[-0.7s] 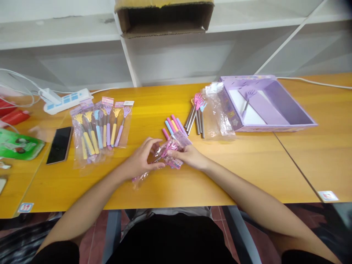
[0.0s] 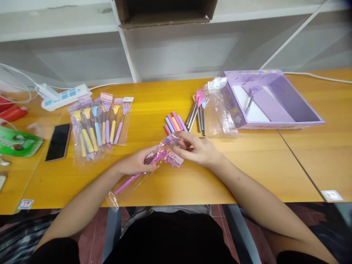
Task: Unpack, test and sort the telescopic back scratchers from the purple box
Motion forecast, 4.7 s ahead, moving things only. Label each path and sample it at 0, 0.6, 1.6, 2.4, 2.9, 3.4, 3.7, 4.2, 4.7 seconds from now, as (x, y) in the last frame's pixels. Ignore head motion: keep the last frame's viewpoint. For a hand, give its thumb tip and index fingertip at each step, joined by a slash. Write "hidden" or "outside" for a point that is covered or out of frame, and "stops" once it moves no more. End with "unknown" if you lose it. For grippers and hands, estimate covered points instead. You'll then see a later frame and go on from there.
pink back scratcher: (150, 164) (148, 164) (172, 148) (164, 154) (163, 152) (158, 143) (169, 168) (175, 173) (179, 170)
pink handle grip: (127, 183) (126, 179) (157, 157) (150, 160) (144, 156) (148, 163) (149, 166) (157, 167) (152, 158)
clear plastic wrapper: (140, 172) (145, 166) (175, 145) (217, 121) (242, 77) (220, 110) stops
pink label card: (172, 140) (176, 142) (173, 162) stops
left hand: (160, 168)/(168, 146) (157, 170)/(168, 150) (163, 168)/(158, 169) (163, 168)/(159, 170) (162, 164)/(156, 167) (158, 153)/(153, 159) (158, 165)/(153, 168) (159, 164)/(156, 167) (151, 154)/(148, 159)
right hand: (177, 146)/(171, 138) (182, 136)/(182, 138) (204, 118)/(198, 126) (239, 106)/(227, 115) (232, 83)/(235, 86) (213, 103)/(221, 100) (160, 160)/(176, 164) (161, 171)/(167, 171) (167, 165)/(178, 172)

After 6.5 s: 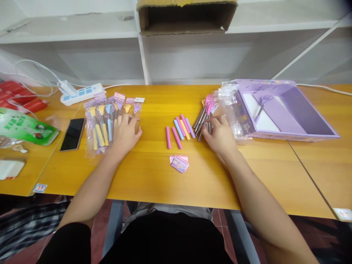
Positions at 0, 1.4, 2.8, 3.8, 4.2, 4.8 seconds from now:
purple back scratcher: (135, 114) (149, 161) (148, 154) (175, 144) (172, 152) (171, 141)
purple handle grip: hidden (136, 179) hidden (161, 156) (159, 158) (161, 150)
clear plastic wrapper: (136, 112) (149, 163) (147, 155) (182, 138) (213, 132) (277, 52)
pink label card: (139, 100) (175, 136) (173, 149) (179, 162) stops
left hand: (140, 129)/(140, 123) (168, 157)/(173, 137) (164, 157)/(169, 141) (168, 166)/(170, 160) (168, 167)/(170, 162) (165, 155)/(168, 156)
right hand: (203, 126)/(201, 122) (174, 154)/(166, 139) (179, 143)/(181, 151) (209, 126)/(205, 135) (248, 114)/(237, 122) (251, 81)/(251, 84)

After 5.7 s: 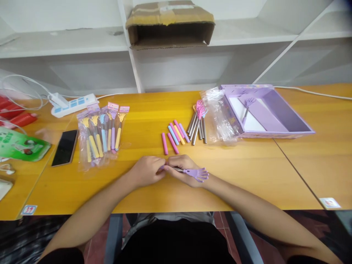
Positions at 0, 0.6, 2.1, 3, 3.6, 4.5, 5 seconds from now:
purple back scratcher: (184, 171) (184, 171) (203, 132) stops
purple handle grip: (162, 169) (161, 163) (167, 143) stops
purple back scratcher: (113, 128) (113, 128) (113, 128) (115, 124) (163, 163) (148, 170) (147, 164)
purple handle grip: (113, 139) (113, 139) (113, 139) (132, 160) (147, 177) (129, 184) (135, 178)
clear plastic wrapper: hidden hidden hidden (115, 123) (168, 161) (146, 174) (153, 162)
pink label card: (113, 106) (113, 106) (113, 106) (115, 105) (189, 139) (175, 152) (177, 167)
left hand: (163, 168)/(158, 172) (161, 162)/(154, 166) (162, 161)/(166, 159) (117, 133)/(112, 121) (160, 169)/(165, 151) (160, 170)/(168, 152) (158, 157)/(156, 146)
right hand: (163, 170)/(176, 175) (166, 166)/(180, 172) (202, 127)/(204, 128) (199, 132)/(199, 134) (180, 142)/(180, 141) (180, 150)/(180, 152) (179, 157)/(179, 159)

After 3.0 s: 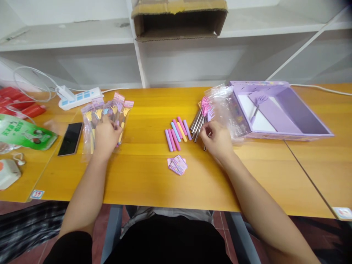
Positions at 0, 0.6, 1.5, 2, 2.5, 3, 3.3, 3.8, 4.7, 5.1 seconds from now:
purple back scratcher: (118, 117) (165, 158) (149, 164) (149, 158) (179, 150) (176, 145) (174, 138) (182, 161) (193, 184) (196, 192)
purple handle grip: (133, 153) (147, 171) (130, 177) (136, 171) (163, 161) (161, 155) (162, 148) (164, 160) (168, 167) (167, 169)
clear plastic wrapper: (118, 116) (169, 156) (147, 166) (154, 155) (189, 144) (244, 100) (234, 110) (224, 113) stops
pink label card: (119, 98) (192, 136) (176, 148) (177, 164) stops
left hand: (120, 126)/(115, 114) (160, 164)/(166, 147) (160, 165)/(169, 148) (159, 152)/(157, 141) (168, 172)/(170, 165) (168, 162)/(167, 163) (163, 152)/(159, 158) (165, 163)/(157, 165) (169, 170)/(158, 165) (167, 172)/(162, 165)
right hand: (203, 129)/(202, 131) (182, 138)/(182, 138) (181, 146)/(182, 148) (180, 153)/(180, 155) (205, 128)/(198, 134) (246, 101)/(243, 107) (244, 93)/(246, 94) (168, 166)/(180, 164) (177, 173)/(194, 183) (181, 180)/(200, 191)

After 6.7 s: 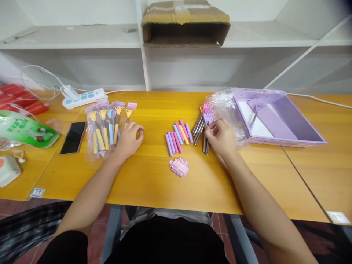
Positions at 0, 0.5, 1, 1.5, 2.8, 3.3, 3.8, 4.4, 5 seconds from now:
yellow back scratcher: (128, 117) (131, 124) (138, 144) (160, 165) (179, 158) (186, 145) (178, 141) (191, 169) (322, 135)
yellow handle grip: hidden hidden (134, 161) (147, 180) (165, 173) (171, 154) (165, 151) (169, 165) (161, 134)
clear plastic wrapper: (129, 115) (133, 122) (137, 151) (155, 168) (179, 155) (244, 111) (231, 117) stops
pink label card: (132, 105) (134, 109) (142, 119) (173, 138) (182, 169) stops
left hand: (140, 132)/(144, 131) (134, 131)/(129, 126) (142, 138)/(137, 122) (165, 162)/(171, 140) (172, 169)/(174, 168) (171, 162)/(166, 168) (168, 154)/(161, 161) (171, 169)/(162, 168) (154, 138)/(151, 133)
right hand: (207, 128)/(210, 131) (203, 131)/(205, 136) (200, 133)/(202, 137) (179, 152)/(169, 143) (201, 138)/(194, 143) (253, 106)/(246, 117) (236, 102)/(241, 101) (173, 162)/(181, 176) (234, 131)/(245, 142)

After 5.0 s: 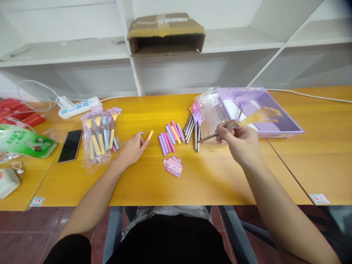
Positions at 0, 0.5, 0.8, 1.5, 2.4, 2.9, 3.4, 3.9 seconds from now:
yellow back scratcher: (239, 125) (192, 130) (187, 132) stops
packaged yellow back scratcher: (113, 130) (113, 130) (113, 130) (116, 127) (157, 166) (156, 175) (153, 172) (153, 174)
left hand: (148, 141)/(145, 136) (126, 133)/(123, 129) (120, 134)/(113, 128) (115, 132)/(110, 124) (160, 163)/(163, 139) (165, 166)/(165, 145) (164, 167)/(167, 145) (164, 168)/(169, 150)
right hand: (215, 128)/(226, 137) (194, 129)/(201, 133) (194, 130)/(201, 136) (193, 131)/(201, 138) (175, 152)/(165, 140) (171, 152)/(167, 142) (170, 151)/(172, 137) (177, 147)/(175, 146)

